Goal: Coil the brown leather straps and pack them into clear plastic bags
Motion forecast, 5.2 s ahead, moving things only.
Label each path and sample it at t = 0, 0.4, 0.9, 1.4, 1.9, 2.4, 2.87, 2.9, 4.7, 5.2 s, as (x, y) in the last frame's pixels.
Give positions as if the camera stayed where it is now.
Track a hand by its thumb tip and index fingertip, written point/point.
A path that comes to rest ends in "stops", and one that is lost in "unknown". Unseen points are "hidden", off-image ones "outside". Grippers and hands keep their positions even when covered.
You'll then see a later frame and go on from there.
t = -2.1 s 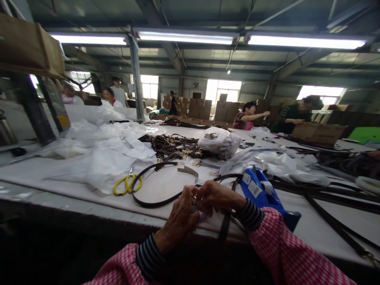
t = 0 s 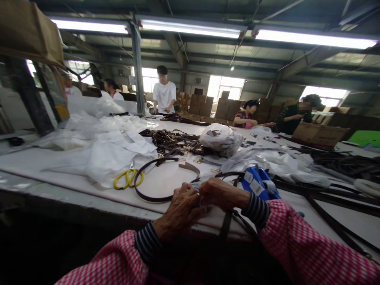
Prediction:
coiled brown strap in clear plastic sleeve: (200, 196) (196, 192) (204, 191) (211, 190) (212, 193) (211, 190) (215, 186) (214, 186) (225, 208) (193, 193)
left hand: (204, 209)/(204, 206) (201, 209)/(204, 207) (207, 194)/(199, 197) (212, 190)/(207, 197) (215, 194)/(211, 200) (217, 192)/(212, 195) (220, 186)/(217, 191) (220, 186)/(217, 191) (220, 209)/(213, 208) (167, 175)/(170, 180)
right hand: (205, 202)/(204, 206) (203, 205)/(200, 210) (217, 200)/(208, 197) (215, 212)/(209, 184) (299, 203)/(298, 212) (295, 203)/(299, 213) (306, 226)/(308, 238) (304, 228)/(307, 240) (229, 217)/(225, 205) (209, 180)/(207, 179)

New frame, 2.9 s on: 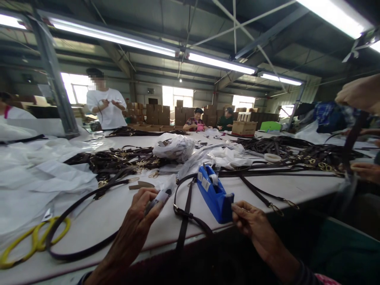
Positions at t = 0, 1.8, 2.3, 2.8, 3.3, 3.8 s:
coiled brown strap in clear plastic sleeve: (158, 201) (170, 220) (128, 220) hidden hidden hidden
tan paper band: (142, 184) (142, 184) (142, 184) (142, 184) (140, 184) (137, 191)
left hand: (163, 199)/(162, 205) (162, 223)/(159, 225) (89, 214)/(102, 215) (73, 214)/(75, 218) (99, 244)/(103, 244) (104, 227)/(109, 237)
right hand: (231, 206)/(237, 214) (174, 226)/(169, 216) (147, 198)/(145, 198) (154, 129)/(157, 126) (144, 188)/(146, 182) (159, 179)/(159, 179)

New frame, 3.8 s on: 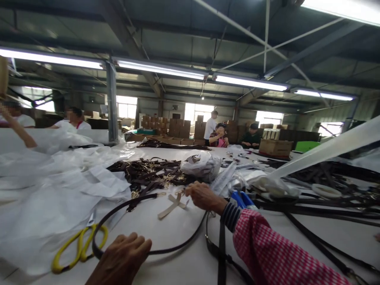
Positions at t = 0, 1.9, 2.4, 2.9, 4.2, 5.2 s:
long brown strap with clasp in clear plastic sleeve: (224, 179) (175, 189) outside outside (189, 218) (172, 214)
right hand: (190, 200)/(189, 199) (276, 99)/(249, 116) unknown

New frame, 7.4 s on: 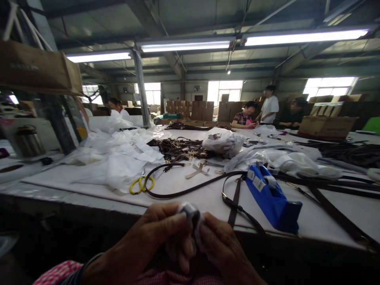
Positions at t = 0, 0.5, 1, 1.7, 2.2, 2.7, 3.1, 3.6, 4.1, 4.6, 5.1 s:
long brown strap with clasp in clear plastic sleeve: (191, 219) (185, 184) (199, 219) (193, 169) (188, 158) (202, 183) (212, 229) (209, 182) (208, 192) (211, 232) (204, 177)
left hand: (189, 215)/(191, 234) (187, 171)/(192, 175) (205, 235)/(203, 227) (197, 158)/(204, 163) (185, 145)/(194, 145) (206, 193)/(208, 199) (211, 237)/(198, 251) (204, 164)/(222, 174) (212, 207)/(211, 211) (206, 241)/(194, 251) (202, 158)/(213, 173)

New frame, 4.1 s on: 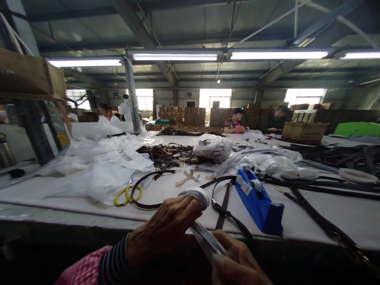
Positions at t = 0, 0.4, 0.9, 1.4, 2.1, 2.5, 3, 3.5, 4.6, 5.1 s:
long brown strap with clasp in clear plastic sleeve: (195, 199) (197, 242) (189, 184) (197, 184) (199, 203) (208, 210) (199, 203) (200, 206) (164, 189) (173, 192)
tan paper band: (186, 179) (186, 179) (186, 179) (186, 179) (186, 179) (186, 179) (186, 179) (186, 179) (180, 202) (182, 210)
left hand: (199, 214)/(197, 219) (191, 252)/(179, 264) (186, 165)/(196, 180) unknown
right hand: (214, 260)/(203, 250) (215, 238)/(211, 238) (206, 209)/(199, 210) (189, 201)/(186, 213) (199, 215)/(201, 212) (207, 213)/(204, 206) (201, 213)/(200, 211) (196, 198)/(199, 202) (184, 223)/(180, 231) (186, 224)/(178, 228)

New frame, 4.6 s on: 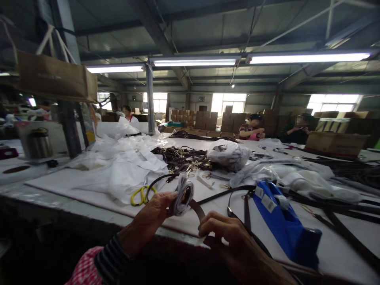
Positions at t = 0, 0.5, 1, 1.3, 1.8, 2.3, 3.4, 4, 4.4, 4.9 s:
long brown strap with clasp in clear plastic sleeve: (183, 196) (193, 201) (203, 202) (214, 214) (212, 212) (211, 215) (211, 215) (212, 216) (208, 210) (211, 212)
tan paper band: (199, 211) (201, 221) (207, 223) (215, 223) hidden hidden hidden hidden hidden hidden
left hand: (180, 193)/(185, 199) (195, 202)/(196, 213) (205, 209)/(200, 218) (213, 226)/(214, 233) (213, 220)/(214, 227) (211, 212)/(211, 207) (207, 218)/(210, 220) (213, 224)/(215, 224) (212, 225)/(213, 225) (212, 224)/(211, 232)
right hand: (206, 237)/(202, 246) (209, 239)/(202, 243) (219, 232)/(207, 233) (222, 228)/(217, 235) (219, 220)/(214, 225) (216, 221)/(211, 216) (216, 218)/(213, 222) (215, 216)/(214, 222) (213, 218)/(212, 223) (216, 226)/(216, 228)

